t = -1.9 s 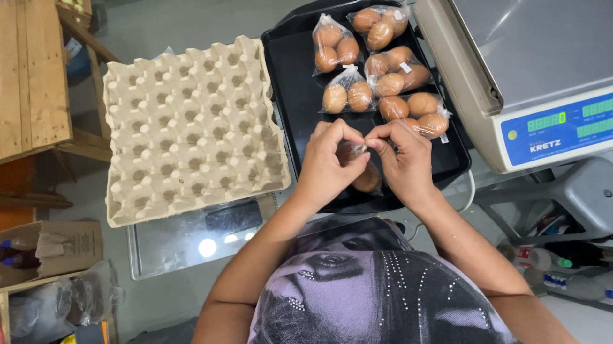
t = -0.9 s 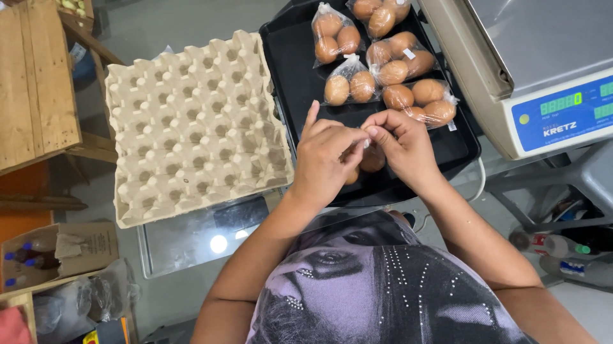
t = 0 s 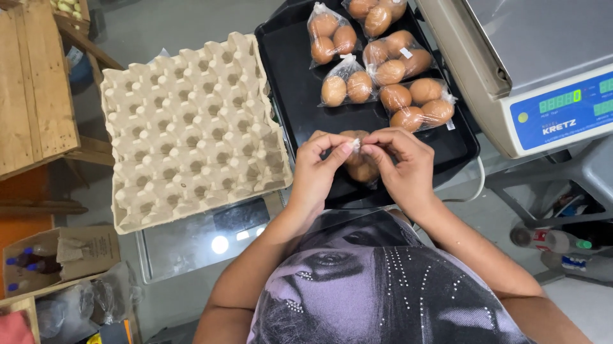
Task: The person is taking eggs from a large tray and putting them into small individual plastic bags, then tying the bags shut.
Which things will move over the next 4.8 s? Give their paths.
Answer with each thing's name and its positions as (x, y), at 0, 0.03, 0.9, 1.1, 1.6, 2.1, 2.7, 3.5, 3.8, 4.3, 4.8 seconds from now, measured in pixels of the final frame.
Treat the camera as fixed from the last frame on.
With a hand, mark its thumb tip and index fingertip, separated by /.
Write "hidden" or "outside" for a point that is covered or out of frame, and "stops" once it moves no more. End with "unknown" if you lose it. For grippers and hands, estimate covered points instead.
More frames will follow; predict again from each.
clear plastic bag: (359, 161) (359, 161) (378, 152) (380, 150) (369, 140) (356, 125) (357, 127) (363, 130) stops
dark brown egg: hidden hidden hidden hidden (365, 141) (354, 118) (352, 115) (355, 116) stops
left hand: (353, 144)/(356, 138) (353, 145)/(356, 138) (383, 146)/(375, 151) (384, 146)/(375, 150) (387, 149)/(365, 118) (362, 128)/(346, 97) (369, 168)/(341, 107) (355, 196)/(353, 195) (354, 195)/(354, 192) (352, 149)/(336, 132) (368, 130)/(346, 96)
right hand: (363, 145)/(366, 141) (361, 147)/(365, 141) (385, 133)/(386, 135) (385, 132)/(387, 134) (388, 119)/(385, 114) (372, 119)/(365, 101) (367, 150)/(367, 113) (412, 159)/(429, 168) (411, 159)/(422, 165) (409, 163)/(417, 169) (402, 154)/(402, 150)

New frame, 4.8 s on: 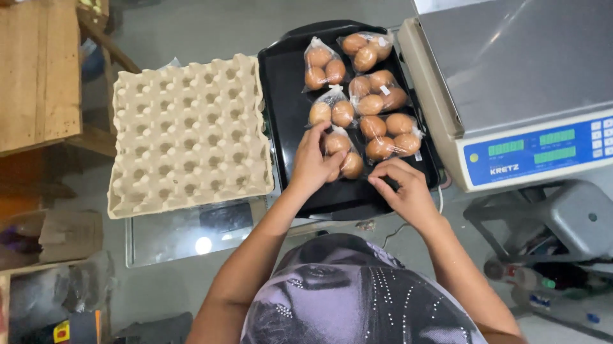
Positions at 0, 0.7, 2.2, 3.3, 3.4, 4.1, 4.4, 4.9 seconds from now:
clear plastic bag: (340, 155) (345, 177) (344, 164) (352, 161) (357, 156) (351, 160) (349, 158) (345, 167)
dark brown egg: (336, 144) hidden hidden (347, 159) (342, 155) (359, 144) (353, 136) (256, 74)
brown egg: (351, 165) hidden hidden (360, 177) (358, 177) stops
left hand: (344, 156)/(329, 124) (350, 164)/(354, 163) (349, 167)/(325, 128) (363, 178)/(345, 134) (357, 172)/(343, 144) (330, 129)/(330, 111) (357, 149)/(354, 113) (264, 89)/(258, 55)
right hand: (369, 180)/(369, 177) (349, 169)/(352, 163) (349, 158)/(356, 155) (370, 148)/(378, 149) (374, 146)/(388, 141) (343, 164)/(356, 123) (353, 152)/(360, 118) (348, 161)/(348, 130)

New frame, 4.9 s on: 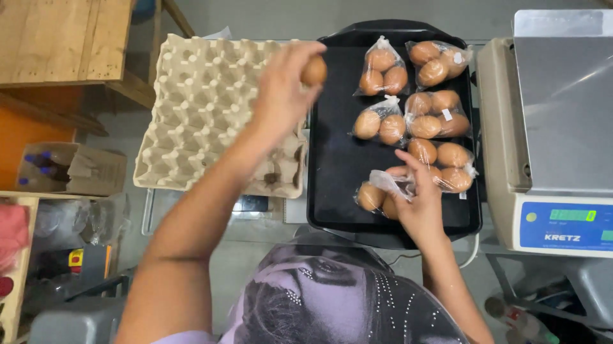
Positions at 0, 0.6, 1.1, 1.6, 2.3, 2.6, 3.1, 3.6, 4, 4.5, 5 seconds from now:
clear plastic bag: (383, 192) (381, 206) (401, 200) (403, 191) (396, 196) (374, 198) (382, 193) (404, 174) (392, 171) (392, 196) (387, 200)
dark brown egg: (313, 71) (296, 59) (284, 52) stops
light brown egg: (370, 196) (371, 195) (382, 194) (393, 193) (391, 192) (339, 120) (260, 50) stops
brown egg: (391, 205) hidden hidden hidden hidden hidden hidden (394, 208) (390, 172) (379, 175) (238, 36)
left hand: (317, 88)/(321, 51) (299, 74)/(311, 36) (374, 208)/(378, 177) (369, 215)/(371, 215) (383, 205)/(401, 184) (338, 141)/(343, 104) (254, 60)/(262, 22) (385, 238)/(406, 188) (397, 233)/(398, 221) (380, 189)/(399, 161) (228, 45)/(241, 12)
right hand: (388, 186)/(398, 154) (371, 213)/(398, 159) (369, 224)/(385, 165) (371, 218)/(383, 175) (381, 215)/(386, 200) (374, 210)/(372, 200) (394, 213)/(379, 195) (418, 165)/(383, 164) (392, 183)/(402, 155) (380, 191)/(387, 164) (388, 202)/(385, 187)

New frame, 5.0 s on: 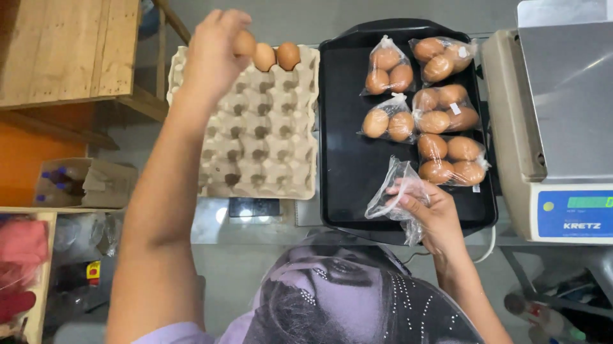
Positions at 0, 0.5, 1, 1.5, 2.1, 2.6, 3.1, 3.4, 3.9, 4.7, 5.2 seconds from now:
clear plastic bag: (399, 196) (405, 186) (395, 175) (368, 167) (287, 192) (220, 223) (224, 241) (223, 235) (234, 235) (289, 213) (289, 213)
brown egg: (243, 44) (239, 53) (238, 59) stops
knotted bag of two eggs: (388, 121) (388, 121) (388, 121) (388, 121) (388, 121) (388, 121) (388, 121) (388, 121) (388, 121) (393, 120) (398, 169)
left hand: (235, 53)/(247, 20) (249, 48)/(251, 16) (361, 171)/(397, 133) (324, 181)/(349, 130) (281, 188)/(289, 140) (147, 207)/(125, 166) (262, 246)/(273, 225) (269, 249)/(279, 220) (271, 236)/(269, 214) (389, 85)/(391, 93) (403, 167)/(405, 151)
right hand: (401, 197)/(396, 183) (403, 194)/(414, 162) (405, 186)/(426, 153) (435, 182)/(413, 178) (410, 208)/(421, 150) (293, 226)/(296, 178) (283, 222)/(278, 206) (300, 195)/(274, 159) (298, 199)/(280, 170) (380, 210)/(378, 200) (412, 171)/(417, 167)

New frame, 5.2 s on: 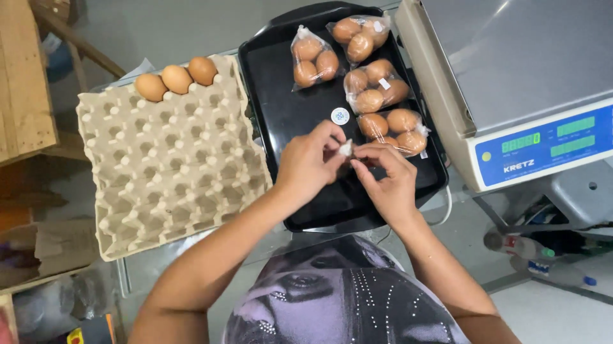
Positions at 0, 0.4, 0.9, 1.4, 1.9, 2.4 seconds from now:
knotted bag of two eggs: (343, 159) (338, 192) (338, 180) (348, 178) (360, 183) (355, 183)
left hand: (344, 157)/(342, 141) (337, 175)/(344, 171) (336, 173)/(334, 173) (336, 172)/(333, 165) (358, 180)/(356, 172) (354, 171)/(350, 171)
right hand: (353, 159)/(356, 155) (345, 175)/(344, 172) (352, 175)/(351, 175) (355, 173)/(352, 173) (366, 180)/(366, 177) (373, 186)/(375, 182)

